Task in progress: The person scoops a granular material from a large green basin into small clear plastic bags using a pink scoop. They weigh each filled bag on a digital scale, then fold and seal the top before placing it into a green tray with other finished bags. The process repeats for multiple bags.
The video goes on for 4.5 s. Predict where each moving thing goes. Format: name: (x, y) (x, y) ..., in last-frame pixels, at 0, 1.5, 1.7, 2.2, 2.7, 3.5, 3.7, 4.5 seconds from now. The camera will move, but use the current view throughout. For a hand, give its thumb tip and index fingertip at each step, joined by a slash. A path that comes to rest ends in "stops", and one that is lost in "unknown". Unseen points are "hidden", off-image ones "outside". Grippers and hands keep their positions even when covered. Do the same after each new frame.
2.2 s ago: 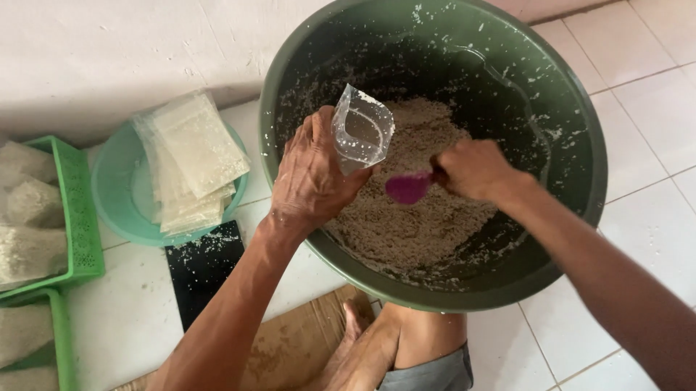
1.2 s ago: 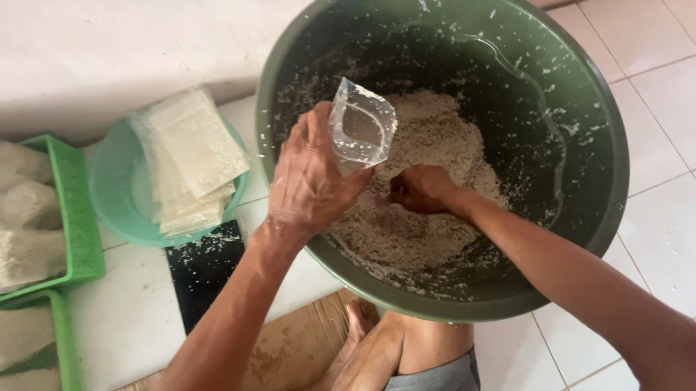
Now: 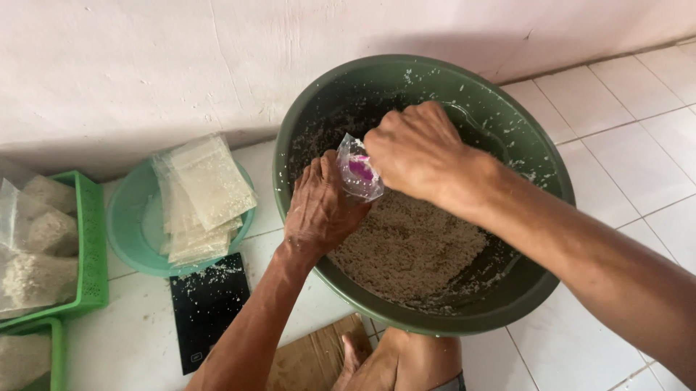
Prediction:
pink plastic scoop: (362, 168) (305, 93) (306, 76) (440, 49) (429, 122) (421, 173) (444, 156) (374, 150)
clear plastic zip bag: (358, 172) (354, 152) (355, 145) (346, 129) (368, 139) (373, 141) (377, 145) (373, 155)
left hand: (375, 201)/(338, 156) (386, 205)/(345, 154) (388, 187)/(352, 141) (370, 179)/(333, 127) (377, 189)/(338, 128) (383, 192)/(348, 133) (385, 195)/(354, 143) (392, 201)/(351, 144)
right hand: (397, 152)/(396, 167) (371, 144)/(368, 141) (370, 137)/(370, 140) (484, 80)/(462, 89) (425, 162)/(418, 161) (427, 172)/(424, 167) (475, 155)/(469, 160) (411, 135)/(420, 141)

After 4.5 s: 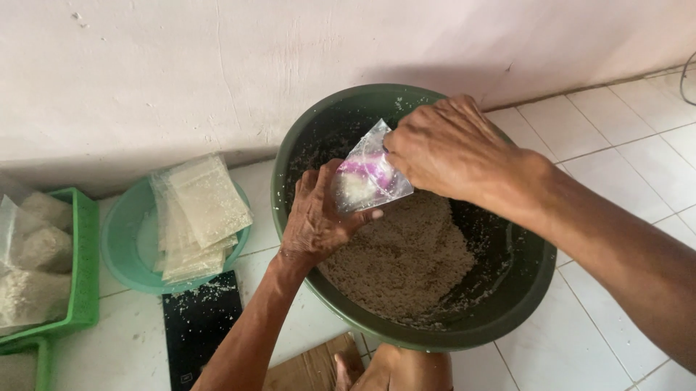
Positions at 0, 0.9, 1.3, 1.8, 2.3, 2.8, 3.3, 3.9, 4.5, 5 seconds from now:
pink plastic scoop: (370, 169) (463, 138) (392, 200) (405, 197) (419, 194) (462, 120) (368, 162) (457, 113) (387, 216) (365, 249)
clear plastic zip bag: (369, 174) (373, 167) (366, 158) (369, 162) (370, 164) (373, 171) (363, 171) (363, 162) stops
left hand: (387, 217)/(348, 164) (369, 214)/(339, 166) (384, 200)/(343, 145) (374, 206)/(340, 151) (375, 208)/(344, 155) (375, 214)/(347, 159) (375, 211)/(333, 156) (369, 201)/(339, 163) stops
right hand: (404, 156)/(412, 162) (509, 143)/(508, 153) (413, 195)/(413, 195) (387, 209)/(390, 191) (432, 190)/(431, 188) (518, 104)/(515, 107) (404, 128)/(425, 153) (511, 113)/(509, 104) (405, 205)/(420, 211) (371, 239)/(373, 243)

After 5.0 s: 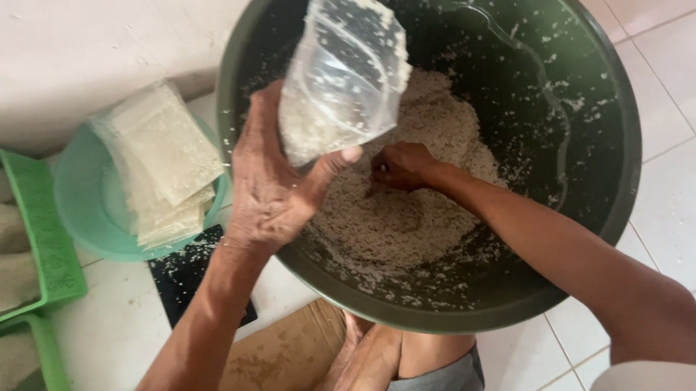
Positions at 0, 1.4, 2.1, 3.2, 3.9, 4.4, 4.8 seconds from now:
pink plastic scoop: (371, 189) (341, 92) (500, 1) (368, 192) outside (406, 49) (408, 15)
clear plastic zip bag: (343, 85) (341, 100) (296, 99) (311, 76) (348, 97) (344, 96) (341, 93)
left hand: (351, 155)/(299, 89) (360, 165)/(292, 78) (314, 164)/(288, 76) (336, 151)/(300, 90) (358, 163)/(310, 92) (357, 161)/(301, 94) (356, 154)/(290, 83)
right hand: (377, 177)/(380, 181) (391, 30)/(457, 61) outside (372, 187)/(381, 186) outside outside outside

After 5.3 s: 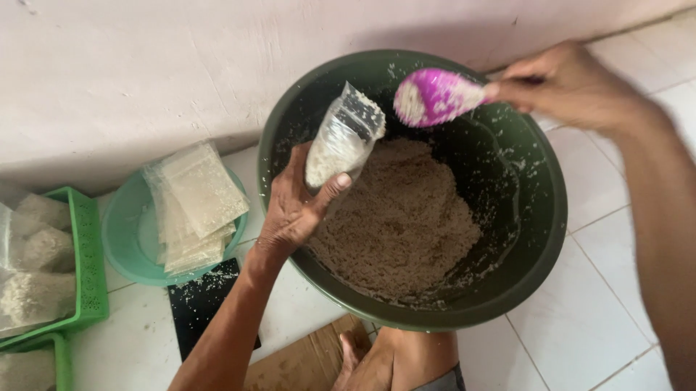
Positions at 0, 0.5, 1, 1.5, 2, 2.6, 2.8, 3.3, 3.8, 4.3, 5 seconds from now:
pink plastic scoop: (443, 97) (415, 162) (394, 213) (394, 213) (394, 213) (394, 213) (394, 213) hidden hidden hidden hidden
clear plastic zip bag: (344, 138) (338, 140) (350, 132) (351, 142) (372, 125) (406, 138) (395, 132) (394, 205) (398, 226) (405, 213) (410, 212)
left hand: (346, 178)/(324, 146) (354, 176)/(323, 149) (363, 174)/(334, 141) (355, 175)/(333, 152) (397, 206)/(339, 130) (415, 198)/(376, 172) (410, 192)/(367, 171) (356, 200)/(347, 175) (366, 212)/(362, 187) (371, 195)/(350, 164) (399, 224)/(385, 182)
right hand: (493, 99)/(492, 91) (402, 204)/(408, 214) (384, 180)/(381, 159) (365, 142)/(372, 126) (395, 96)/(394, 103) (432, 110)/(431, 106) (444, 117)/(439, 125) (430, 203)/(429, 217) (437, 220)/(407, 222) (431, 210)/(437, 217) (423, 195)/(433, 212)

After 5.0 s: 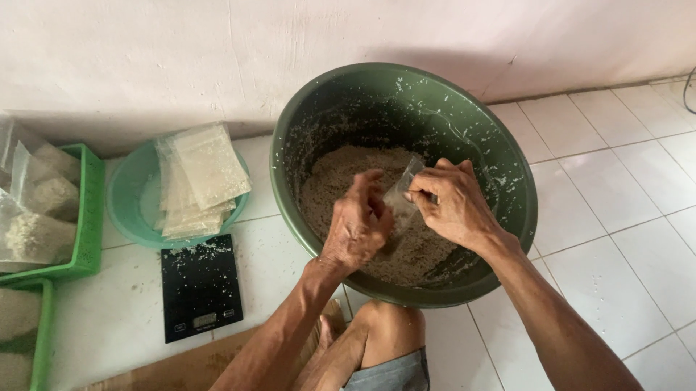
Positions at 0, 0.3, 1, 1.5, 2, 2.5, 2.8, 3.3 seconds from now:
clear plastic zip bag: (400, 201) (407, 211) (406, 201) (397, 198) (409, 203) (423, 199) (439, 187) (447, 161)
left hand: (389, 210)/(381, 172) (405, 219)/(398, 213) (393, 196)/(387, 202) (376, 209)/(368, 168) (399, 213)/(388, 173) (422, 232)/(412, 178) (433, 248)/(386, 179) (428, 214)/(396, 182)
right hand: (413, 188)/(420, 203) (416, 189)/(418, 199) (432, 201)/(426, 194) (413, 190)/(412, 196) (419, 189)/(417, 188) (431, 180)/(429, 181) (470, 158)/(461, 155) (479, 116)/(470, 114)

